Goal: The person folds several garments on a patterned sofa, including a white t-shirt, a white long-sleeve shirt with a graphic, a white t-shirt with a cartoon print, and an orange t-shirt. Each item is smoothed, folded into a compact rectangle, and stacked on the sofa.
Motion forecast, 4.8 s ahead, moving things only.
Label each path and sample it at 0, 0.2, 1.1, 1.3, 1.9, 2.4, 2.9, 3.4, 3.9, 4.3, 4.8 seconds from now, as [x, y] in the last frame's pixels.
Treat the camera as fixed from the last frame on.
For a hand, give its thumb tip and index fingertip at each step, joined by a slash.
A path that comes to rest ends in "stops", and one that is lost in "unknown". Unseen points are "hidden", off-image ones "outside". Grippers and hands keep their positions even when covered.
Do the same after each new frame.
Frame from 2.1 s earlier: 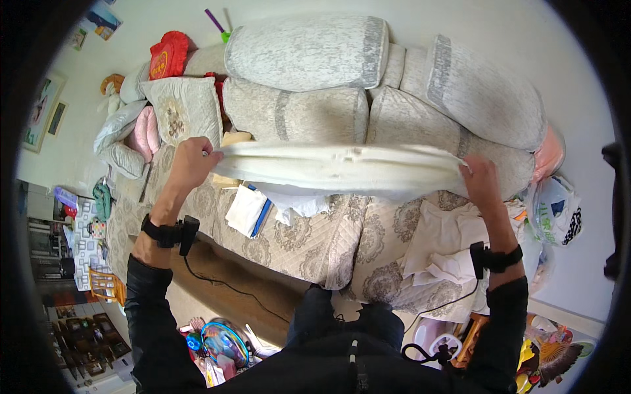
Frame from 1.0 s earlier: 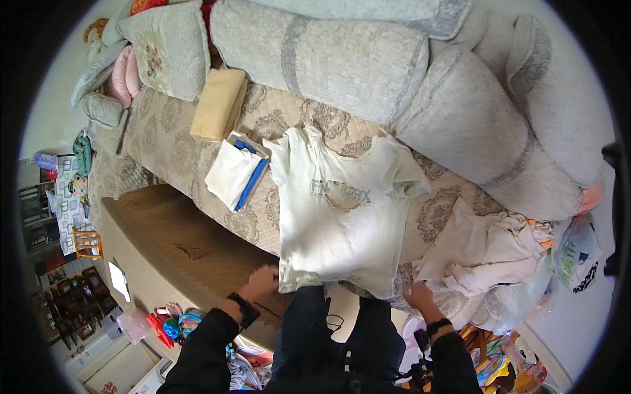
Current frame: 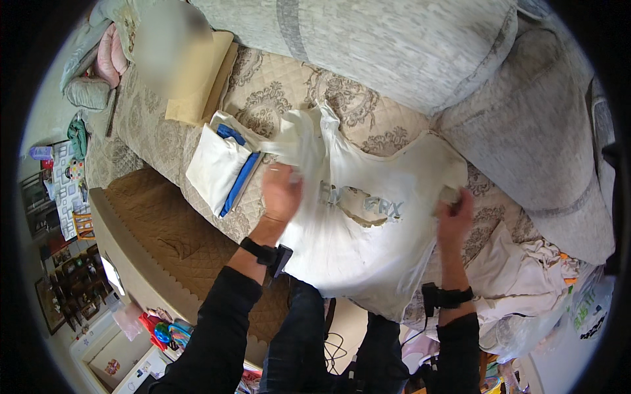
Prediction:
white t-shirt with grey lettering: [360, 217] [363, 223] [366, 214] [369, 192] [369, 189] [372, 186] [367, 195] [381, 196] [391, 197] [299, 203] [211, 170]
left hand: [301, 180]/[293, 164] [293, 221]/[278, 209] [270, 181]/[275, 183] [289, 150]/[289, 145] [302, 149]/[300, 149] [251, 171]/[260, 160] [299, 192]/[293, 190] [384, 260]/[378, 221] [371, 201]/[366, 200] [268, 218]/[271, 203] [178, 201]/[187, 200]
right hand: [446, 204]/[462, 193] [420, 258]/[438, 250] [468, 226]/[459, 222] [457, 184]/[455, 184] [451, 182]/[452, 181] [492, 227]/[492, 214] [373, 232]/[393, 202] [415, 225]/[401, 210] [416, 213]/[421, 215] [338, 216]/[336, 200] [392, 226]/[401, 219]

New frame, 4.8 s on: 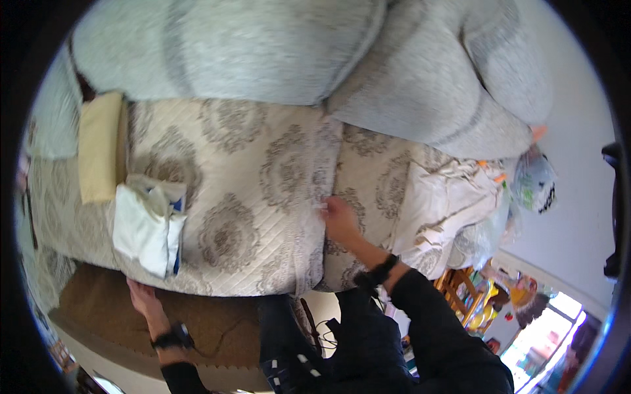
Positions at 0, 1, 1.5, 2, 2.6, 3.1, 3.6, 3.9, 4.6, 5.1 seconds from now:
cream t-shirt with dark collar trim: [446, 207] [476, 215] [505, 233] [526, 347] outside hidden outside [451, 375] [318, 220] [303, 209]
left hand: [129, 280]/[136, 275] [442, 213]/[441, 200] [485, 237]/[493, 234] outside/[535, 386] unknown
right hand: [320, 213]/[325, 203] [485, 215]/[486, 214] [466, 244]/[474, 233] [461, 272]/[449, 231] [485, 366]/[503, 340] [597, 146]/[591, 132] [550, 168]/[554, 151] [516, 219]/[510, 209] [391, 148]/[405, 140] [393, 186]/[401, 182]

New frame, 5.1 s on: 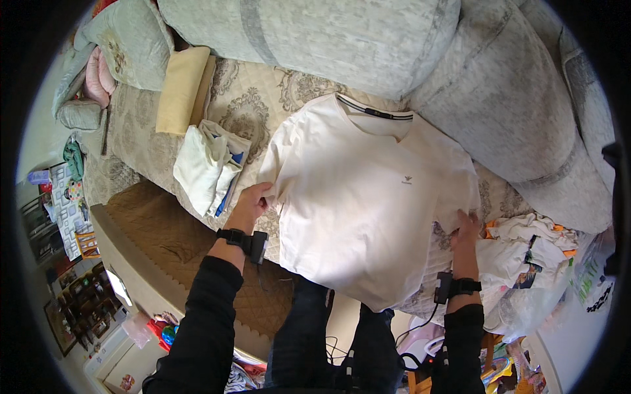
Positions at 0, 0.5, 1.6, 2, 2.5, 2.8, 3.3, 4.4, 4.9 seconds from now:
cream t-shirt with dark collar trim: [360, 202] [363, 202] [360, 237] [368, 201] [368, 185] [367, 185] [360, 172] [338, 204] [366, 198]
left hand: [266, 181]/[266, 183] [285, 215]/[271, 203] [277, 319]/[279, 311] [278, 178]/[284, 178] [271, 137]/[274, 146] [285, 159]/[286, 160] [229, 165]/[239, 155] [295, 249]/[297, 231] [343, 211]/[330, 200]
right hand: [458, 212]/[470, 211] [419, 249]/[446, 238] [416, 326]/[414, 321] [459, 211]/[457, 210] [476, 163]/[471, 169] [456, 178]/[458, 178] [500, 205]/[494, 197] [340, 236]/[339, 213] [392, 203]/[409, 192]

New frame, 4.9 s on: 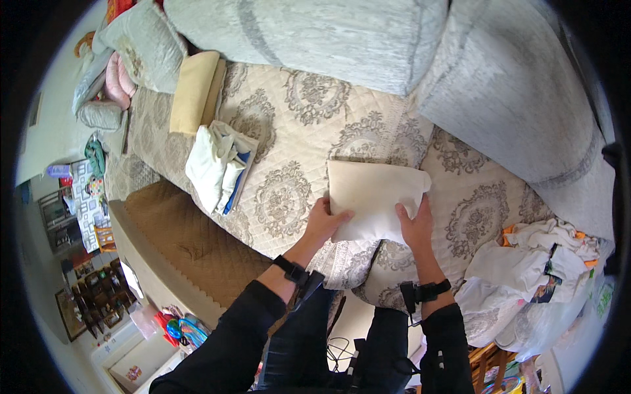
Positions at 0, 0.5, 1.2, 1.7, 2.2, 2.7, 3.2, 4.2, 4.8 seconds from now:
cream t-shirt with dark collar trim: [375, 200] [199, 172] [222, 157] [215, 164] stops
white t-shirt with blue floral band: [518, 276] [518, 276] [518, 276] [519, 273] [551, 294] outside hidden outside [385, 217]
left hand: [350, 212]/[338, 201] [196, 196]/[199, 189] [239, 153]/[222, 138] [296, 251]/[295, 245] [449, 288]/[460, 271] outside unknown
right hand: [403, 205]/[421, 194] [242, 174]/[251, 136] [448, 277]/[466, 266] [545, 281]/[548, 288] [550, 294]/[553, 294] [479, 349]/[480, 335] outside outside/[493, 386] [481, 188]/[502, 185]

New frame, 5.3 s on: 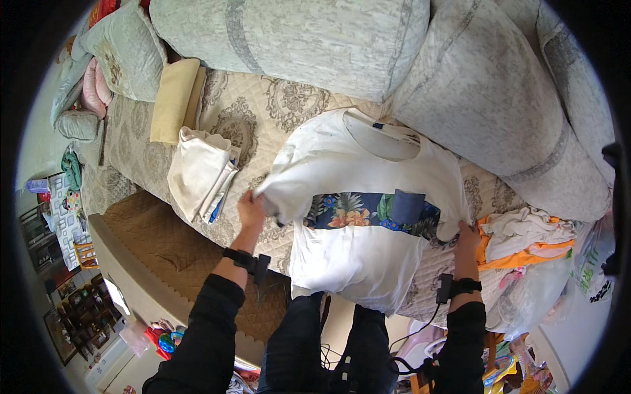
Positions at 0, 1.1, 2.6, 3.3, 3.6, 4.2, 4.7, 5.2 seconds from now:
white t-shirt with blue floral band: [360, 212] [362, 210] [363, 185] [379, 184] [367, 210] [310, 207] [295, 210] [331, 208]
left hand: [263, 194]/[262, 193] [311, 236]/[297, 218] [282, 142]/[281, 146] [262, 195]/[271, 182] [293, 214]/[291, 209] [242, 216]/[239, 211] [257, 244]/[257, 237] [307, 219]/[295, 204]
right hand: [466, 218]/[472, 221] [410, 254]/[427, 246] [452, 165]/[456, 163] [468, 229]/[466, 218] [428, 236]/[429, 230] [373, 218]/[387, 203] [291, 226]/[293, 205] [366, 209]/[374, 203]

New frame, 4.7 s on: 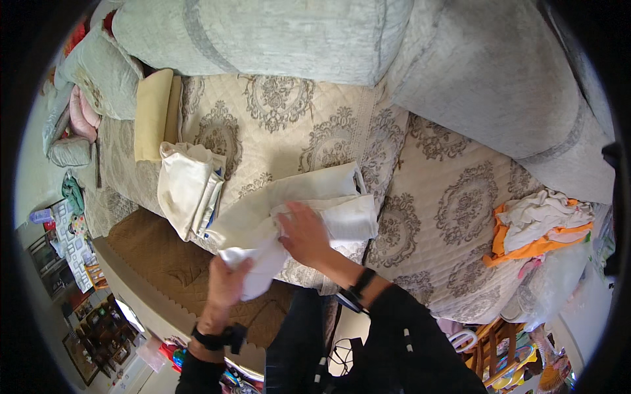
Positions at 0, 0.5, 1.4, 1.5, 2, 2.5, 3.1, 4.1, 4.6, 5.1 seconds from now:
white t-shirt with blue floral band: [291, 217] [331, 210] [196, 185] [194, 188] [181, 180] [173, 184] stops
white shirt with red neck label: [540, 217] [540, 217] [540, 217] [540, 217] [540, 217] [529, 211] [558, 276] hidden hidden hidden
left hand: [252, 259]/[251, 251] [305, 225]/[291, 210] [175, 208]/[178, 207] [176, 208]/[170, 211] [183, 174]/[167, 164] [301, 266]/[299, 261] [521, 292]/[523, 282] outside/[154, 376] unknown
right hand: [289, 235]/[288, 212] [370, 207]/[378, 199] [388, 235]/[393, 223] [404, 244]/[410, 233] [506, 245]/[505, 245] [565, 213]/[564, 214] [551, 338]/[547, 331] unknown

